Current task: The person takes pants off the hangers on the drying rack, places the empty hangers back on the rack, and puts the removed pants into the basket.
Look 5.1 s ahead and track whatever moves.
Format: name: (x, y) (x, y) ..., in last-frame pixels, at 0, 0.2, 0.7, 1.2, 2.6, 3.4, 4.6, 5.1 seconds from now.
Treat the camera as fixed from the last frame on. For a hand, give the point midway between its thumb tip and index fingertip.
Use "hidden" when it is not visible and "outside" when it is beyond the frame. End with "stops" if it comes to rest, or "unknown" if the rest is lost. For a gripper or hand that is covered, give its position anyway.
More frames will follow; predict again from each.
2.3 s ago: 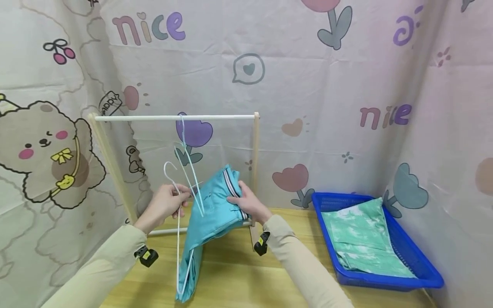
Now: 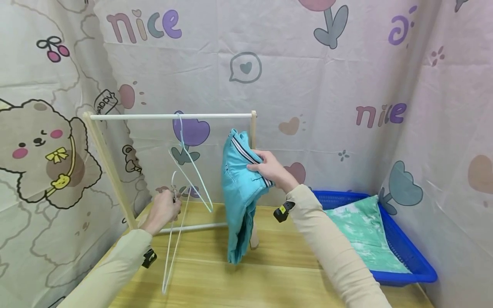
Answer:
turquoise pants with striped waistband: (242, 188) (243, 188) (254, 189) (270, 193) (320, 174) (333, 169) (352, 169) (359, 184)
white wire hanger: (174, 229) (171, 227) (169, 222) (171, 219) (171, 216) (168, 214) (162, 214) (161, 215)
left hand: (173, 200) (170, 196) (165, 193) (166, 188) (165, 187) (161, 190) (155, 192) (152, 192)
right hand: (239, 159) (244, 157) (253, 155) (268, 151) (341, 139) (357, 135) (379, 145) (384, 171)

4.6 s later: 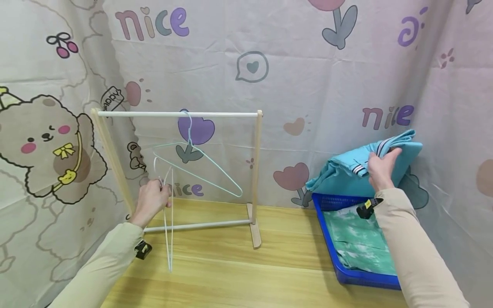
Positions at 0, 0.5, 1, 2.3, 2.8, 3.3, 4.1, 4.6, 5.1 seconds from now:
turquoise pants with striped waistband: (358, 170) (364, 186) hidden hidden (366, 228) stops
white wire hanger: (167, 212) (166, 212) (167, 211) (167, 212) (167, 210) (158, 209) (157, 202) (159, 193) (163, 191)
left hand: (160, 190) (158, 190) (158, 189) (158, 189) (158, 187) (149, 186) (145, 182) (145, 172) (151, 169)
right hand: (386, 147) (390, 173) unknown

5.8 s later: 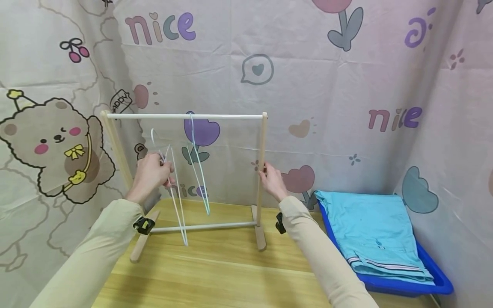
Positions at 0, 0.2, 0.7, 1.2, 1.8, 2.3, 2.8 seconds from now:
white wire hanger: (173, 190) (169, 184) (149, 164) (141, 157) (141, 169) (153, 168) (157, 172)
left hand: (162, 167) (158, 162) (141, 141) (137, 134) (137, 146) (137, 151) (146, 158)

